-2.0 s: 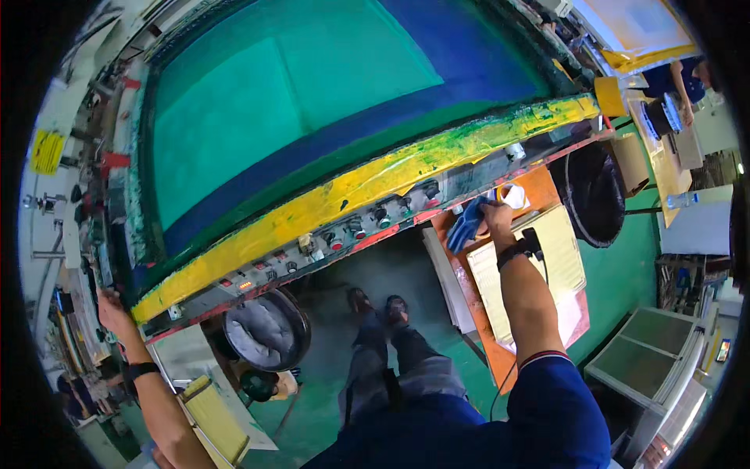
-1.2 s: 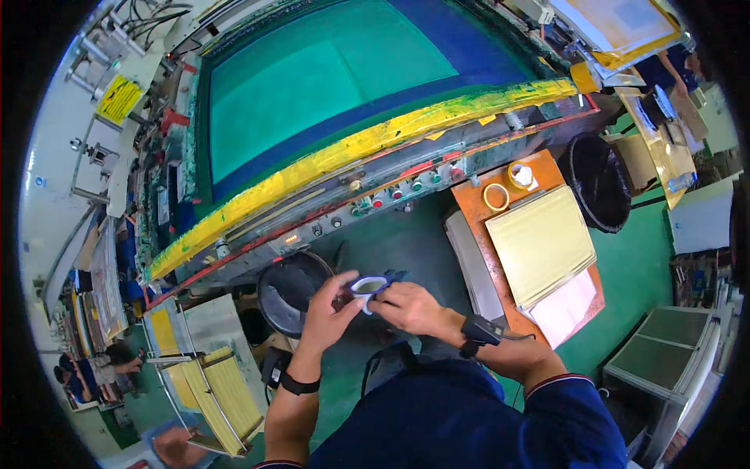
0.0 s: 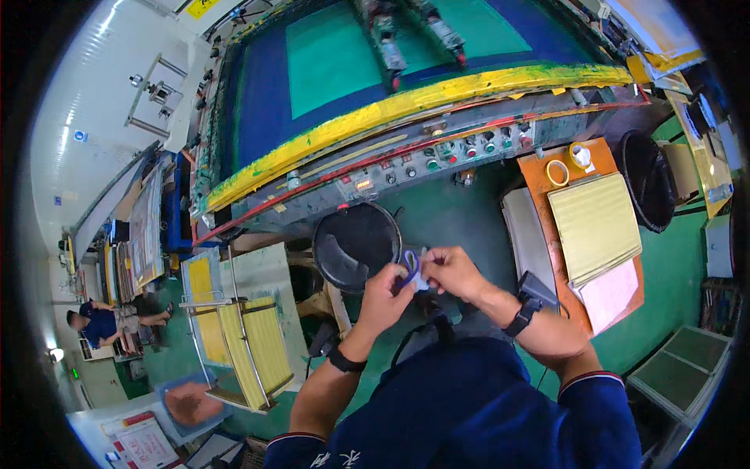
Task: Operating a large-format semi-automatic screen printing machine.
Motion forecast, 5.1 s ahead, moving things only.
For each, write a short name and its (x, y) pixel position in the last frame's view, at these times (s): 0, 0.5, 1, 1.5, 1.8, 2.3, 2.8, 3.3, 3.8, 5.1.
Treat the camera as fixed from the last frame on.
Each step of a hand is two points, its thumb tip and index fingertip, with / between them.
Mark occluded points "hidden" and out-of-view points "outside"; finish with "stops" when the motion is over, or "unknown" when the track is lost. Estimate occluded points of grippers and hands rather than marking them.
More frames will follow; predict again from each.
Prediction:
blue and white work glove: (411, 272) (401, 249) (402, 234) (387, 213) (399, 233) (407, 261) (386, 264) (355, 266) (368, 243) hidden
left hand: (413, 285)/(406, 281) (392, 239)/(384, 224) (398, 239)/(404, 220) (375, 244)/(392, 221) (397, 228)/(403, 211) (446, 270)/(461, 246) (398, 231)/(405, 195) (320, 232)/(357, 196) (364, 199)/(372, 178) (471, 212)/(476, 213)
right hand: (417, 263)/(421, 273) (398, 231)/(409, 245) (400, 213)/(407, 228) (383, 266)/(392, 260) (380, 304)/(390, 296) (366, 337)/(372, 329) (362, 359)/(367, 348) (380, 316)/(385, 323) (414, 305)/(415, 299) (596, 162)/(596, 159)

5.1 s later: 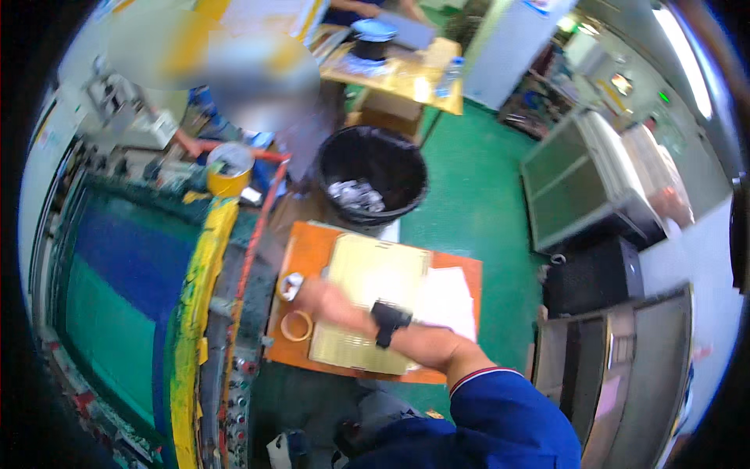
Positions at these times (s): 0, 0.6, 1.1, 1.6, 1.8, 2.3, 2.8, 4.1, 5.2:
left hand: (291, 439)/(294, 430) outside outside outside unknown
right hand: (306, 302)/(302, 301) outside outside outside outside outside (164, 371)/(167, 354) (146, 329)/(146, 327) (161, 468)/(158, 465)

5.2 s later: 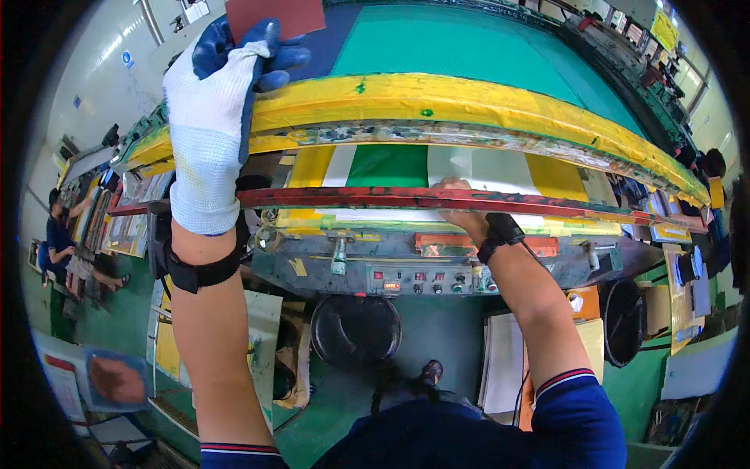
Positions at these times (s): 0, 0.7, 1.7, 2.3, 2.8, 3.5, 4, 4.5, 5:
dark red scraper card: (275, 16) outside (82, 234) (156, 420) (157, 404) (192, 336) (286, 333) (304, 343) (303, 354)
green-printed white sheet: (387, 174) (435, 189) (320, 182) (227, 201) (249, 204) (243, 208) stops
left hand: (270, 34)/(273, 21) outside (82, 259)/(79, 220) (152, 421)/(169, 420) (153, 403)/(160, 402) (189, 337)/(197, 339) (286, 334)/(296, 340) (302, 349)/(308, 342) (304, 361)/(307, 353)
right hand: (430, 198)/(435, 197) (473, 171)/(483, 167) (386, 164)/(384, 161) (231, 182)/(234, 175) (250, 196)/(256, 187) (466, 223)/(469, 198) (504, 230)/(498, 217) (509, 223)/(503, 214) (461, 190)/(460, 178)

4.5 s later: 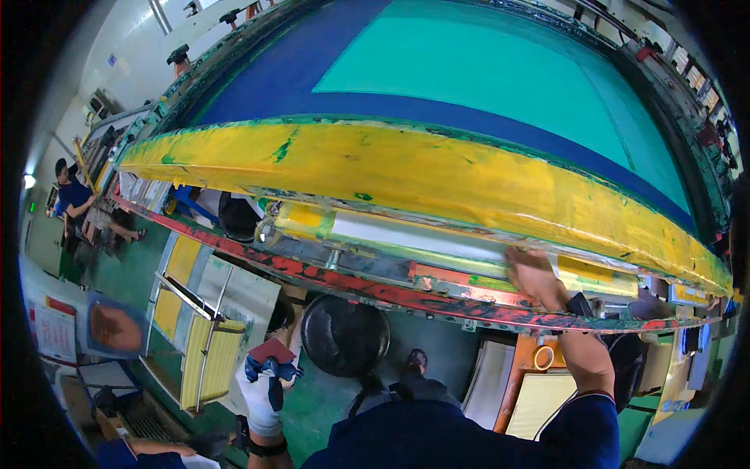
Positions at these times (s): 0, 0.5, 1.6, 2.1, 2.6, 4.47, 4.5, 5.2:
dark red scraper card: (272, 353) (270, 361) (256, 378) (270, 378) (288, 374) (275, 321) (274, 321) (353, 368)
left hand: (269, 358)/(276, 353) (270, 368)/(274, 361) (254, 385)/(259, 377) (269, 384)/(273, 375) (289, 381)/(293, 373) (273, 334)/(278, 325) (274, 335)/(278, 325) (343, 376)/(354, 367)
right hand: (515, 266)/(511, 254) (470, 220)/(473, 205) (453, 206)/(466, 182) (527, 204)/(537, 193) (524, 217)/(532, 204) (381, 190)/(390, 163) (358, 197)/(367, 169) (363, 371)/(366, 371)

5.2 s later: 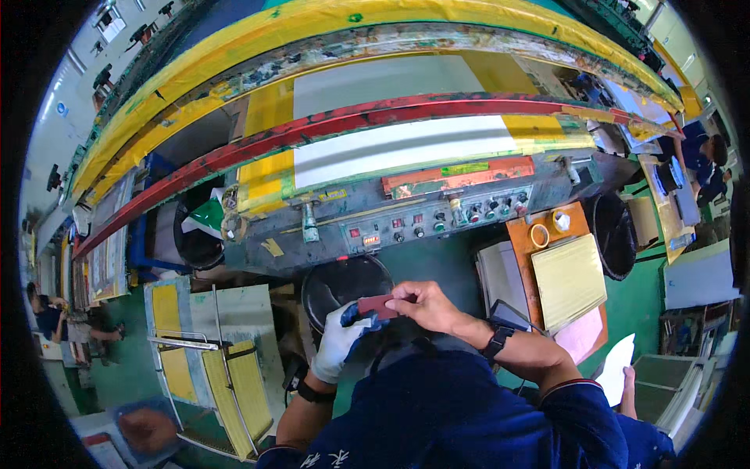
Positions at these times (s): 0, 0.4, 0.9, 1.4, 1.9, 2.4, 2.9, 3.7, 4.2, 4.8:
dark red scraper card: (379, 306) (403, 310) (380, 323) (341, 319) (347, 327) (352, 322) (380, 296) (410, 305) (403, 311) (386, 311)
left hand: (374, 318)/(380, 304) (402, 319)/(408, 307) (382, 332)/(386, 320) (336, 330)/(345, 318) (344, 337)/(352, 326) (347, 334)/(353, 324) (379, 307)/(383, 293) (405, 305)/(413, 301) (396, 314)/(402, 308) (385, 314)/(388, 304)
right hand: (390, 305)/(392, 304) (411, 306)/(415, 302) (418, 239)/(425, 247) (420, 225)/(421, 233) (435, 218)/(442, 221) (442, 216)/(434, 229) (393, 298)/(394, 294) (421, 305)/(425, 303) (442, 297)/(443, 296) (490, 222)/(489, 231)

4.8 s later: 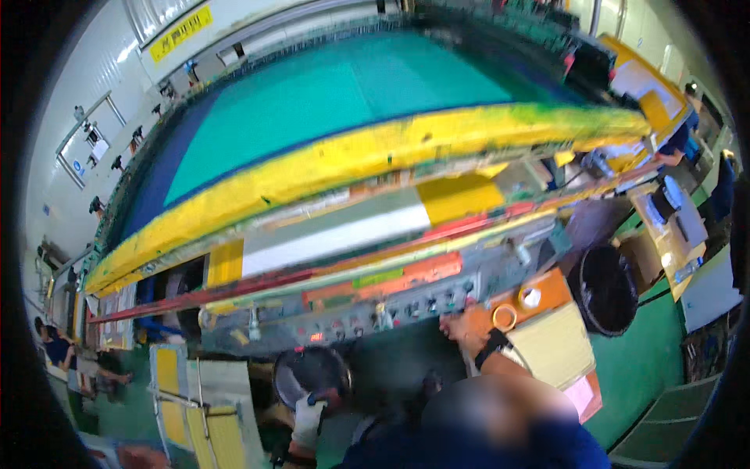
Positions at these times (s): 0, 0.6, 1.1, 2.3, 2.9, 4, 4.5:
right hand: (442, 314)/(442, 322) (435, 305)/(434, 315) (435, 310)/(434, 321) (442, 299)/(446, 306) (440, 305)/(446, 300) (437, 330)/(445, 314) (437, 330)/(444, 314)

